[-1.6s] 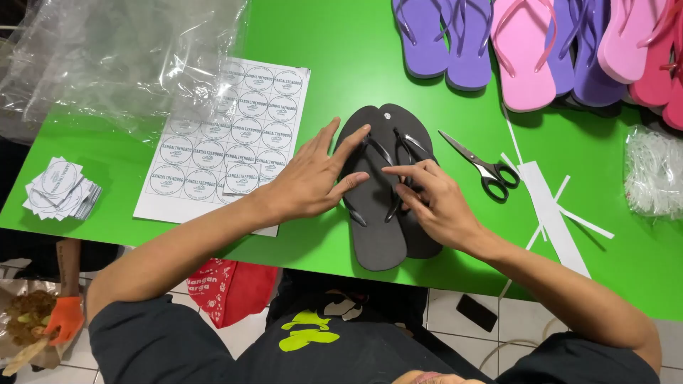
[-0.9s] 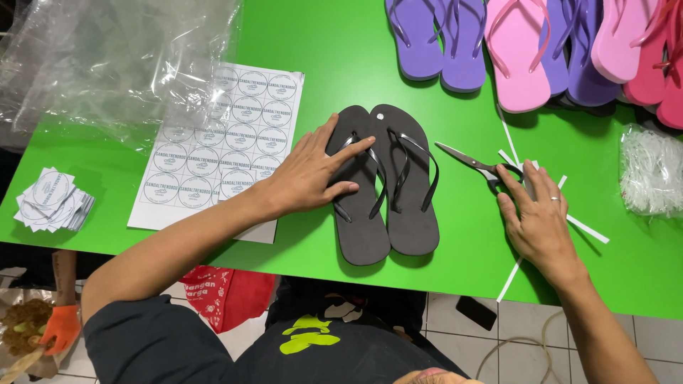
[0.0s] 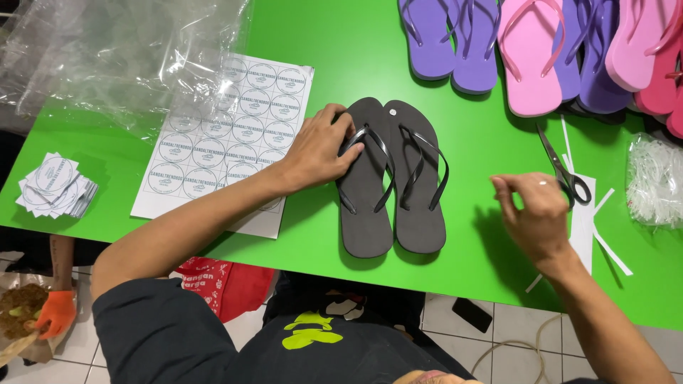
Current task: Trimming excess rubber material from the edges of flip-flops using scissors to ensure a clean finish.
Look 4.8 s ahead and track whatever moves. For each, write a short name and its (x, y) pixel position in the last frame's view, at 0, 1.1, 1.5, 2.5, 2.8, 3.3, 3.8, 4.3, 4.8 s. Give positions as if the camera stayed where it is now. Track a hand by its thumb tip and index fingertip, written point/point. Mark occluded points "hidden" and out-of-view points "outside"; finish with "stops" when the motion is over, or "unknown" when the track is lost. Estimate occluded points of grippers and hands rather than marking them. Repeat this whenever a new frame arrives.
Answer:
plain black flip-flop: (365, 178) (405, 166) (395, 153) (370, 155) (375, 129) (369, 118) (367, 114) (370, 121) (395, 155)
left hand: (362, 147)/(349, 138) (404, 171)/(407, 128) (360, 134)/(410, 122) (352, 123)/(389, 104) (338, 116)/(392, 124) (334, 102)/(391, 116) (316, 88)/(391, 117) (342, 97)/(393, 112) (387, 145)/(384, 137)
right hand: (494, 184)/(498, 186) (470, 93)/(455, 123) (463, 83)/(467, 80) (331, 171)/(366, 88) (335, 223)/(327, 184) (326, 234)/(332, 170) (340, 223)/(335, 180) (429, 138)/(423, 115) (401, 158)/(411, 161)

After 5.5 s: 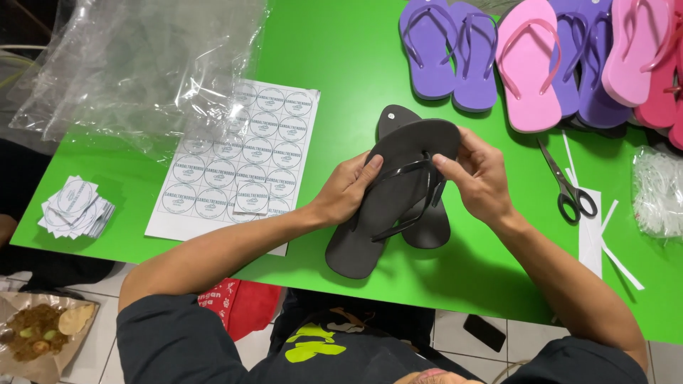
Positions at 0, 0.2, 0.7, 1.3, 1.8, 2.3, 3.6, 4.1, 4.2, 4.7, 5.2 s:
plain black flip-flop: (393, 194) (397, 195) (401, 191) (378, 191) (378, 199) (363, 211) (357, 190) (360, 194) stops
black flip-flop with round sticker: (419, 181) (419, 181) (419, 181) (419, 181) (419, 181) (419, 181) (437, 156) (425, 160) (423, 161) (407, 161) (410, 170)
left hand: (379, 153)/(386, 178) (381, 155)/(390, 177) (394, 177)/(396, 133) (379, 167)/(408, 152) (378, 175)/(414, 150) (379, 148)/(422, 167) (387, 156)/(359, 120) (397, 182)/(384, 126) (398, 188)/(385, 127) (385, 176)/(396, 149) (381, 173)/(395, 149)
right hand: (432, 154)/(432, 126) (442, 148)/(433, 132) (481, 142)/(447, 152) (428, 154)/(430, 147) (425, 156)/(429, 149) (361, 215)/(388, 149) (465, 138)/(471, 128) (464, 146)/(472, 127) (461, 147)/(469, 140) (469, 135)/(448, 118) (452, 164)/(436, 132)

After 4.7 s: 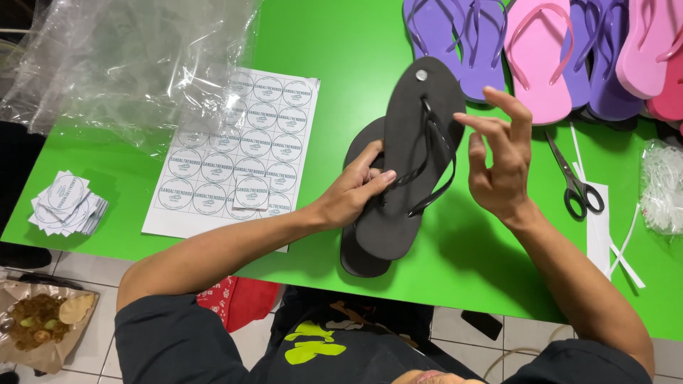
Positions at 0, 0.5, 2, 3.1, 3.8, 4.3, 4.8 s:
plain black flip-flop: (365, 197) (365, 197) (365, 197) (365, 197) (365, 197) (365, 197) (353, 209)
black flip-flop with round sticker: (413, 157) (416, 166) (407, 150) (397, 136) (428, 153) (438, 143) (399, 186)
left hand: (391, 174)/(402, 145) (387, 170)/(400, 145) (381, 162)/(396, 133) (387, 162)/(385, 137) (410, 218)/(437, 179) (383, 144)/(374, 121) (392, 178)/(367, 110)
right hand: (480, 132)/(459, 114) (461, 161)/(446, 128) (395, 227)/(394, 166) (416, 188)/(453, 133) (455, 167)/(445, 159) (469, 159)/(460, 150) (397, 210)/(411, 191)

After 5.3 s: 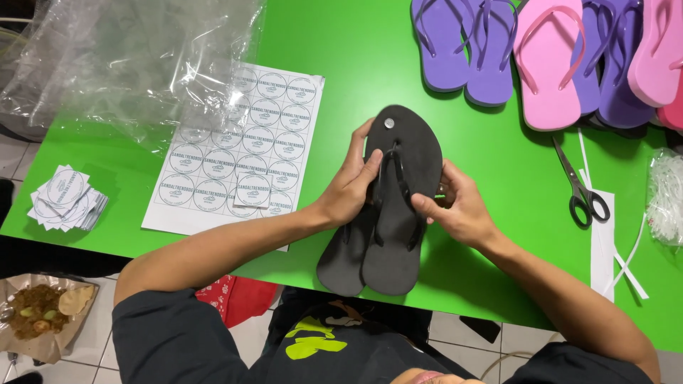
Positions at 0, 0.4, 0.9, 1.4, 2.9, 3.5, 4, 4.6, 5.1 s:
black flip-flop with round sticker: (399, 197) (400, 210) stops
left hand: (378, 150)/(383, 114) (400, 191)/(390, 123) (401, 192)/(395, 124) (405, 195)/(401, 126) (405, 198)/(404, 127) (407, 199)/(408, 151) (404, 197)/(405, 150) (404, 199)/(406, 150) (400, 195)/(401, 147)
right hand: (409, 200)/(414, 178) (405, 210)/(439, 140) (413, 183)/(425, 142) (423, 153)/(427, 136) (393, 159)/(415, 135) (430, 118)/(423, 129) (427, 185)/(419, 131) (404, 150)/(408, 145) (407, 188)/(415, 142)

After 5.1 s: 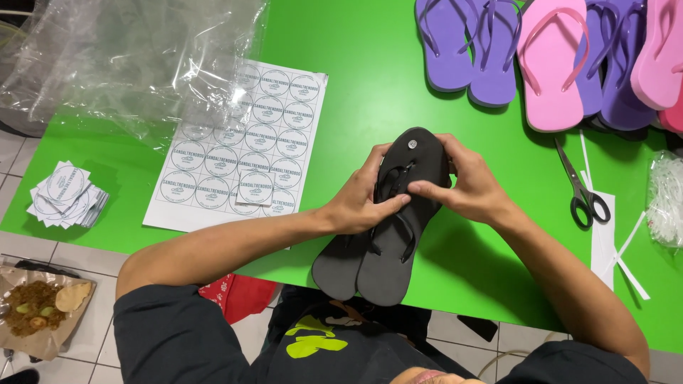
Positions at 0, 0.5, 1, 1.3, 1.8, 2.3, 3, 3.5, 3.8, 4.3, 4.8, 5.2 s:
plain black flip-flop: (360, 219) (361, 219) (359, 217) (359, 217) (358, 216) (361, 216) (373, 227) (380, 209) (375, 188) stops
black flip-flop with round sticker: (401, 213) (402, 214) (400, 209) (401, 210) (399, 206) (413, 183) (447, 151) (474, 147) (487, 149) (431, 159) (419, 154) (410, 143)
left hand: (404, 194)/(406, 146) (408, 194)/(409, 146) (403, 189)/(402, 140) (404, 190)/(403, 141) (404, 184)/(401, 135) (406, 188)/(403, 133) (401, 191)/(405, 139) (426, 241)/(421, 143) (425, 194)/(420, 130) (423, 230)/(417, 151) (401, 182)/(428, 193) (419, 207)/(431, 186)
right hand: (411, 187)/(419, 141) (439, 156)/(430, 136) (453, 152)/(440, 148) (448, 148)/(444, 157) (461, 143)/(442, 155) (458, 146)/(448, 148) (506, 143)/(475, 184) (503, 153)/(488, 155) (517, 158)/(504, 157) (462, 225)/(435, 180) (589, 206)/(603, 196) (583, 213)/(595, 187)

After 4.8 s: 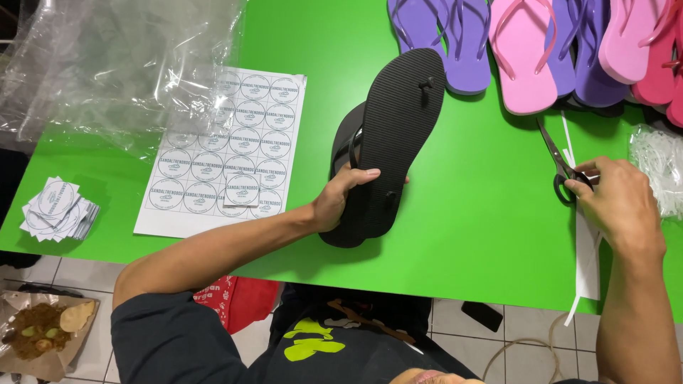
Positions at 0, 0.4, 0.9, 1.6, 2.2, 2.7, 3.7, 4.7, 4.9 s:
black flip-flop with round sticker: (393, 141) (383, 131) (378, 130) (395, 202) (401, 176) (398, 178) (387, 181) (385, 171) (386, 174)
black-handled scissors: (562, 167) (559, 170) (565, 159) (482, 182) (476, 190) (465, 197) (447, 210) (434, 223) (434, 224)
left hand: (377, 169)/(405, 178) (395, 191)/(407, 171) (390, 194)/(405, 169) (400, 190)/(402, 189) (361, 148)/(331, 92) (395, 192)/(403, 162) (390, 181)/(388, 173) (385, 176)/(384, 163) (386, 178)/(384, 166)
right hand: (569, 183)/(582, 171) (564, 190)/(574, 164) (571, 189)/(569, 157) (480, 222)/(466, 181) (441, 213)/(459, 184) (430, 220)/(448, 193) (430, 248)/(443, 200) (420, 253)/(439, 219) (420, 255)/(440, 222)

